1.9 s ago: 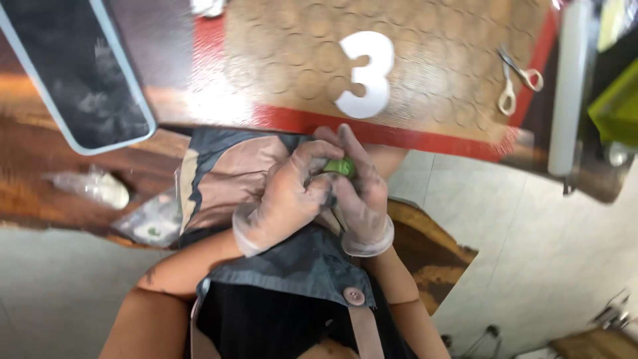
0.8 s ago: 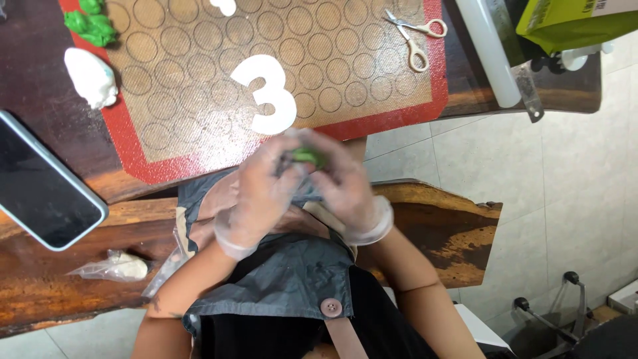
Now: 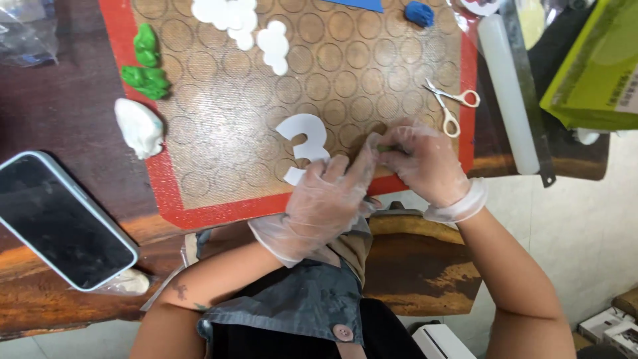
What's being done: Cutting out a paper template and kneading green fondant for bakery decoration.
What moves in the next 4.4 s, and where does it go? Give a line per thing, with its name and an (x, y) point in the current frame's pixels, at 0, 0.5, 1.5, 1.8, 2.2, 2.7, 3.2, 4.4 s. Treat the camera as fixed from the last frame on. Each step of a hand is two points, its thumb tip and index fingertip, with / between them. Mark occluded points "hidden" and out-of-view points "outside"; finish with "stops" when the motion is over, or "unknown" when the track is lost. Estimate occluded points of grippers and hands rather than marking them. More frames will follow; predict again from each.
light green fondant lump: (385, 148) (373, 129) (369, 127) (379, 134) (369, 140) (376, 127) (379, 146) (373, 130)
left hand: (367, 203)/(376, 152) (378, 197)/(362, 144) (372, 174)/(362, 113) (367, 151)/(374, 139) (370, 156)/(379, 138) (378, 144)/(380, 118) (369, 143)/(380, 141) (360, 133)/(365, 132)
right hand: (378, 162)/(378, 147) (383, 142)/(373, 136) (369, 130)/(366, 113) (372, 147)/(376, 148) (378, 143)/(378, 127) (387, 129)/(382, 113) (381, 152)/(388, 146) (377, 126)/(382, 116)

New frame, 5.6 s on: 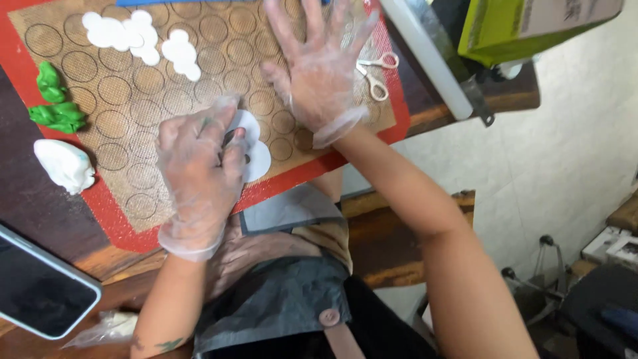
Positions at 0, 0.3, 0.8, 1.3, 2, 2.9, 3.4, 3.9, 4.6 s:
light green fondant lump: (306, 107) (305, 107) (303, 103) (301, 98) (304, 122) (318, 146) (301, 147) (322, 159) (249, 179)
left hand: (240, 135)/(235, 104) (240, 135)/(210, 93) (229, 125)/(213, 118) (210, 125)/(200, 112) (319, 142)/(304, 107) (314, 169)/(311, 137) (311, 153)/(307, 140) (308, 162)/(315, 148) (258, 191)/(256, 154)
right hand: (255, 63)/(271, 5) (291, 30)/outside (277, 59)/(280, 32) (285, 111)/(299, 76) (320, 128)/(326, 120) (323, 145)/(321, 128) (298, 168)/(311, 135) (316, 164)/(316, 144) (266, 187)/(275, 113)

